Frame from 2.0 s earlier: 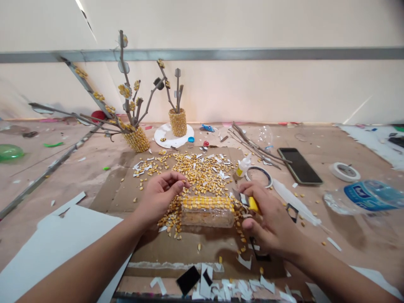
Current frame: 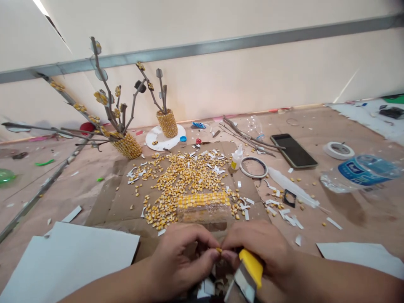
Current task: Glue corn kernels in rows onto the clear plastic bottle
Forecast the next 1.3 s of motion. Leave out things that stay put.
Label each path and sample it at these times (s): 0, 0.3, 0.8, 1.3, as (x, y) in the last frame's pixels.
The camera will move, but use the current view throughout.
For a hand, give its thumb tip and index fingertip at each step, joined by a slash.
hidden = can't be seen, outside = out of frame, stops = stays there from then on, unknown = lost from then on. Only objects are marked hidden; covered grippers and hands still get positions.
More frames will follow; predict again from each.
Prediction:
yellow utility knife: (248, 272) (247, 268) (248, 274) (234, 230)
left hand: (218, 252)/(218, 255) (218, 249)/(218, 252) (218, 253)/(215, 249) (194, 223)/(198, 186)
right hand: (234, 257)/(228, 264) (234, 251)/(228, 256) (232, 251)/(227, 253) (246, 224)/(228, 216)

